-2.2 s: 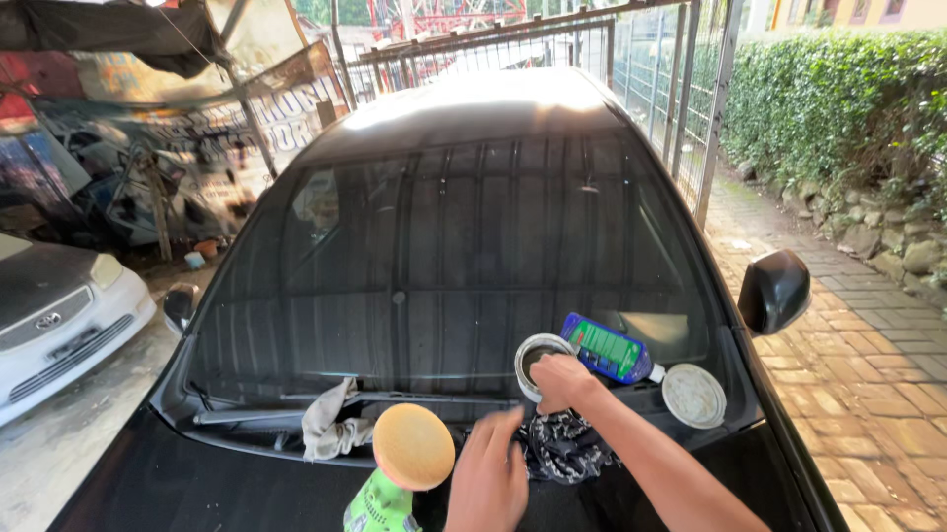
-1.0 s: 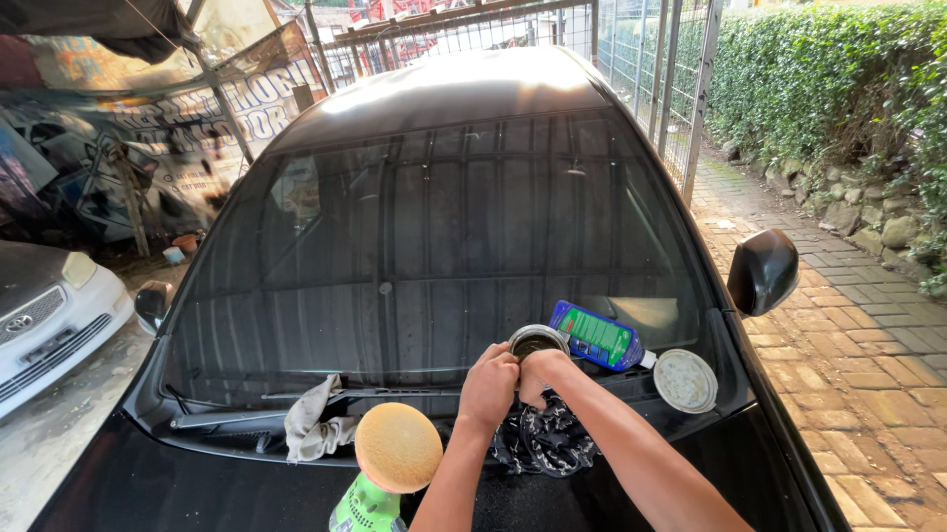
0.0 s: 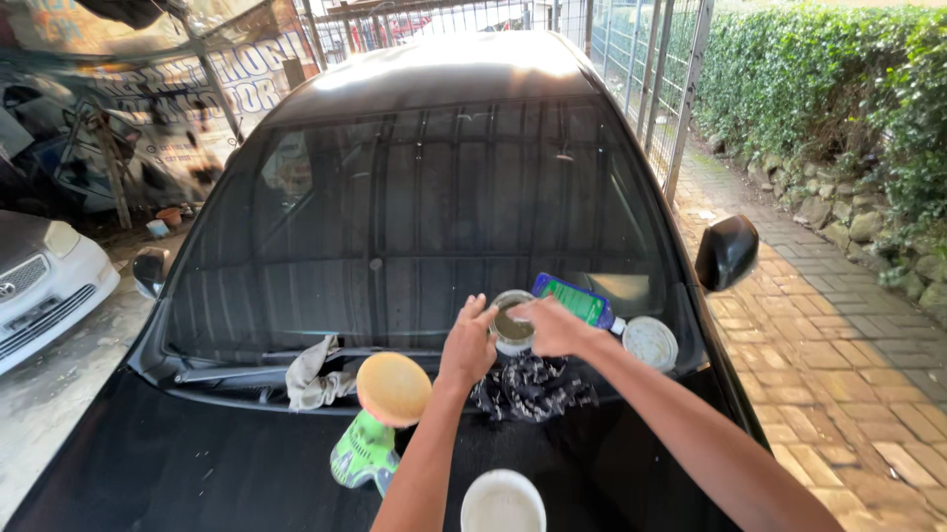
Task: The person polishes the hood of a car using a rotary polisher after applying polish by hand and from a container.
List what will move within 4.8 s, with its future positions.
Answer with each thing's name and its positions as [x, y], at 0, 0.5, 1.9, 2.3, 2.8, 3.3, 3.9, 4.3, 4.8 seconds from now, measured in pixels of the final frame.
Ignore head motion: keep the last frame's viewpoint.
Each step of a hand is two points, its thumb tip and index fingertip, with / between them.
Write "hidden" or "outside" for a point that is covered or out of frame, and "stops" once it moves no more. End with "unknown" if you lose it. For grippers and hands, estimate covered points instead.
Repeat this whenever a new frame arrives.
white plastic tub with orange label: [503, 505] [503, 505] [470, 395] [487, 414] stops
left hand: [493, 335]/[496, 304] outside [459, 398]/[446, 401] outside outside outside outside outside outside
right hand: [538, 344]/[507, 315] outside outside outside outside outside outside outside outside

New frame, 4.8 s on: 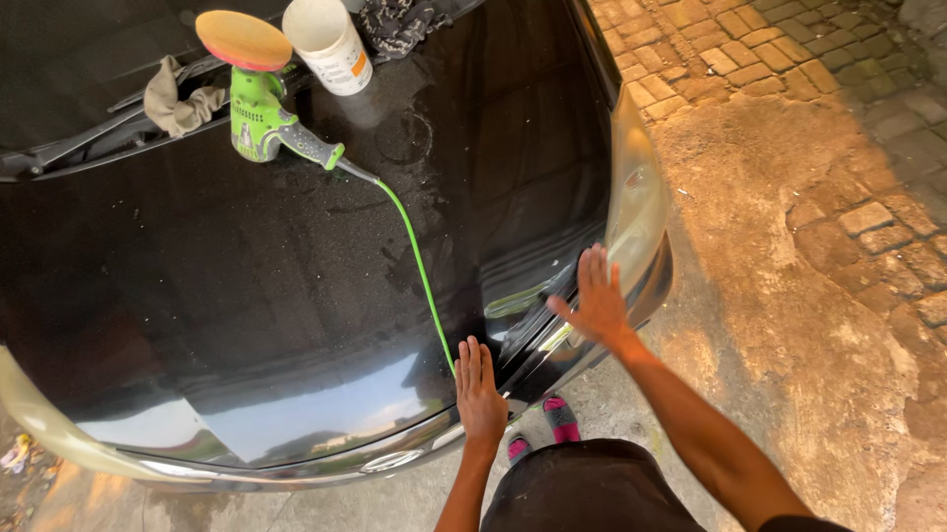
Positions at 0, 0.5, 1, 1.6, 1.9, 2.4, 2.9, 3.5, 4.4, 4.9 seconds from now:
green rotary polisher with orange pad: [259, 112] [259, 112] [259, 112] [259, 112] [259, 112] [259, 112] [245, 116] [378, 262] [569, 342] [571, 351]
left hand: [479, 387]/[480, 345] [472, 388]/[479, 346] [472, 367]/[476, 343] [403, 185]/[373, 170] [436, 250]/[409, 220] [404, 236]/[386, 210] [357, 250]/[344, 231] [429, 298]/[392, 252] [595, 358]/[538, 329] [571, 380]/[532, 353]
right hand: [550, 301]/[586, 251] [521, 311]/[551, 258] [549, 271]/[587, 223] [499, 301]/[540, 256] [480, 282]/[492, 247] [346, 176]/[343, 136] [305, 161]/[304, 119] [451, 314]/[444, 269] [601, 327]/[616, 292] [578, 385]/[581, 358]

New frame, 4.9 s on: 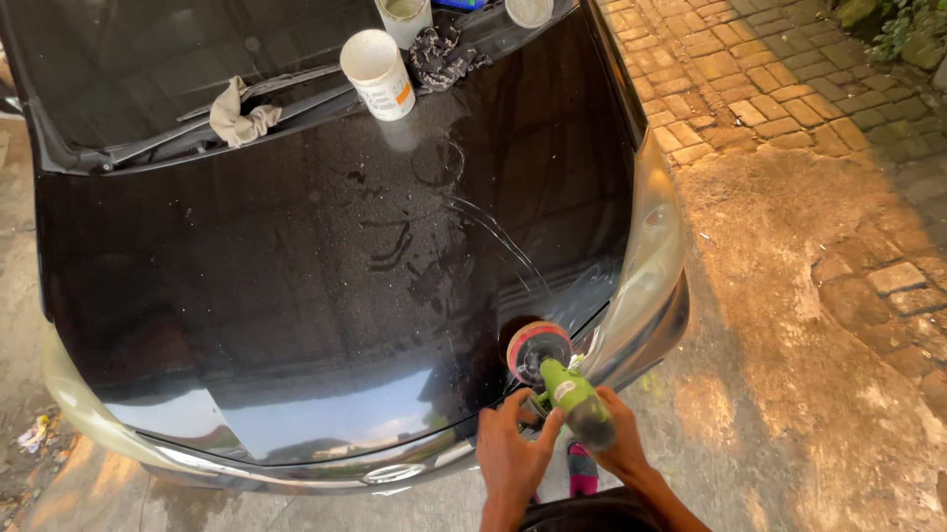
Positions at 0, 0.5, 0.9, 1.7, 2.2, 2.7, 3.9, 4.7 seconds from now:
green rotary polisher with orange pad: [564, 387] [563, 396] [582, 367] [554, 405] [573, 381] [552, 406] [573, 373] [605, 335]
left hand: [561, 416]/[525, 386] [523, 434]/[513, 430] [543, 411]/[536, 407] [522, 453]/[513, 453] [538, 429]/[530, 426] [522, 460]/[512, 460] [532, 421]/[523, 422] [565, 390]/[555, 387]
right hand: [571, 423]/[576, 395] [562, 425]/[571, 405] [584, 402]/[594, 380] [555, 440]/[568, 430] [582, 419]/[588, 399] [563, 447]/[572, 435] [626, 445]/[596, 392] [619, 382]/[632, 380]

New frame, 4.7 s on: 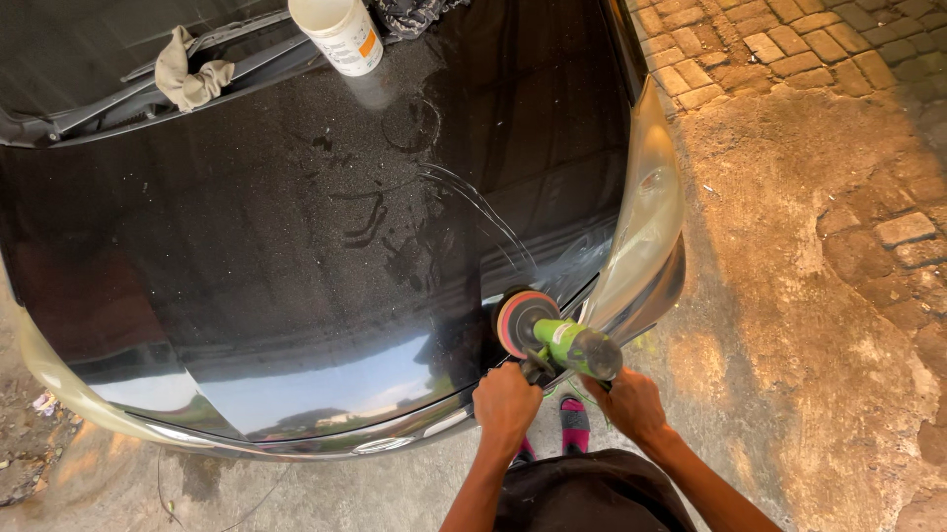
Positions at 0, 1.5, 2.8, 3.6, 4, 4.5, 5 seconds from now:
green rotary polisher with orange pad: [561, 338] [527, 402] [559, 345] [552, 348] [570, 312] [606, 275] [573, 315]
left hand: [526, 387]/[516, 383] [497, 452]/[488, 450] [528, 398]/[518, 397] [516, 394]/[507, 392] [535, 357]/[525, 356] [568, 319]/[555, 315] [539, 363]/[527, 360]
right hand: [583, 377]/[597, 373] [553, 439]/[564, 418] [611, 401]/[598, 357] [575, 384]/[586, 371] [593, 352]/[606, 344] [625, 312]/[642, 317] [596, 352]/[610, 348]

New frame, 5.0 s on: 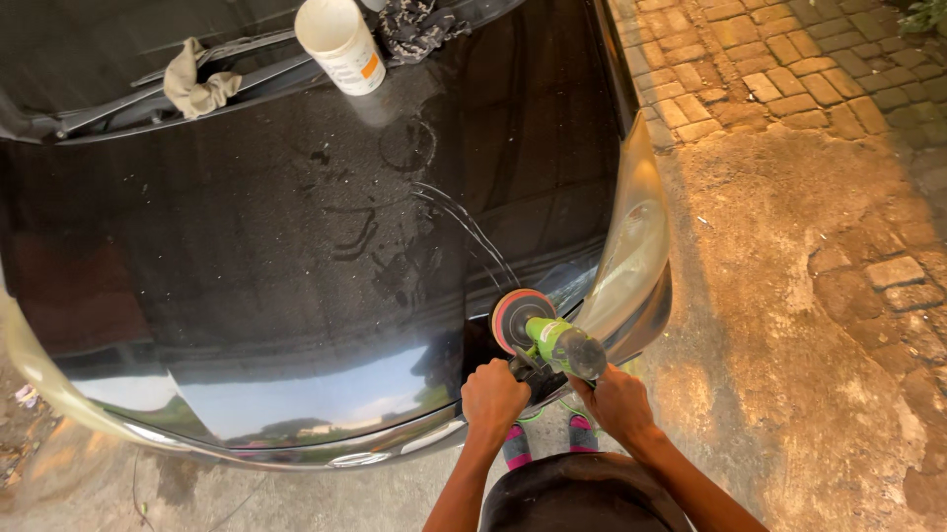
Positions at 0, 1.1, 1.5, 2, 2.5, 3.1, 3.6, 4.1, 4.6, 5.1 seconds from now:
green rotary polisher with orange pad: [550, 337] [557, 321] [602, 288] [598, 316] [580, 348] [593, 349] [610, 331] [602, 344] [584, 359] [565, 379]
left hand: [514, 384]/[504, 380] [525, 368]/[514, 365] [566, 325]/[553, 324] [556, 357]/[545, 355] [543, 393]/[531, 390] [554, 387]/[544, 385] [566, 367]/[558, 360] [560, 383]/[551, 379] [542, 400]/[532, 396] [523, 423]/[515, 418]
right hand: [572, 375]/[587, 372] [578, 357]/[596, 357] [621, 320]/[639, 332] [613, 354]/[628, 357] [595, 392]/[609, 394] [607, 388]/[614, 390] [618, 370]/[621, 366] [611, 380]/[613, 376] [595, 400]/[600, 398] [577, 421]/[585, 419]

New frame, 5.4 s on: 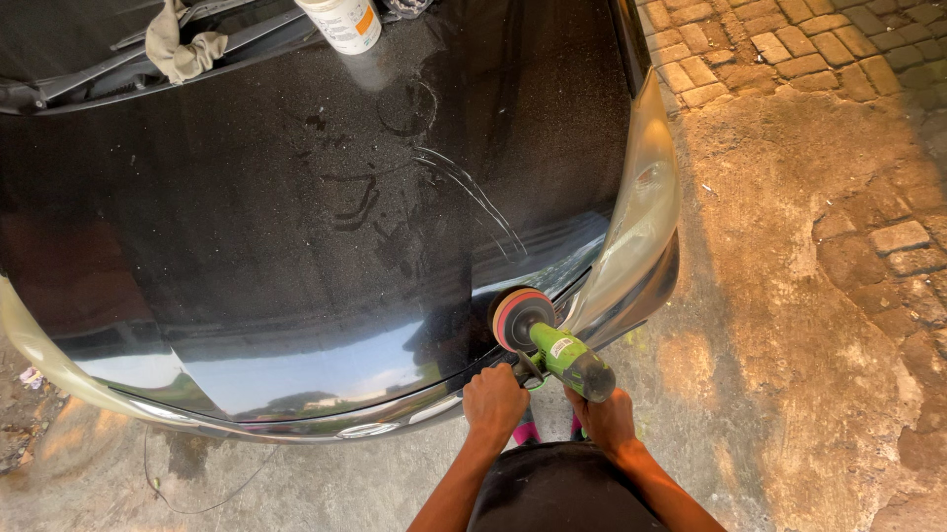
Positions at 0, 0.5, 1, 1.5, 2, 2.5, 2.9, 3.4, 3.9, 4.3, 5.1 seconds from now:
green rotary polisher with orange pad: [555, 347] [533, 364] [506, 388] [499, 394] [493, 401] [525, 364] [574, 324] [609, 286] [544, 337] [497, 373] [569, 301]
left hand: [513, 389]/[507, 387] [498, 409]/[488, 406] [470, 436]/[463, 434] [464, 442]/[456, 442] [467, 452]/[458, 449] [490, 412]/[480, 410] [536, 364]/[526, 361] [566, 320]/[556, 316] [508, 384]/[496, 378] [461, 421]/[451, 418] [528, 342]/[519, 338]
right hand: [567, 385]/[575, 387] [550, 406]/[558, 405] [525, 431]/[536, 416] [520, 434]/[527, 421] [519, 438]/[526, 418] [544, 404]/[553, 400] [589, 363]/[602, 368] [621, 325]/[633, 333] [560, 378]/[574, 382] [516, 410]/[531, 404] [583, 340]/[603, 350]

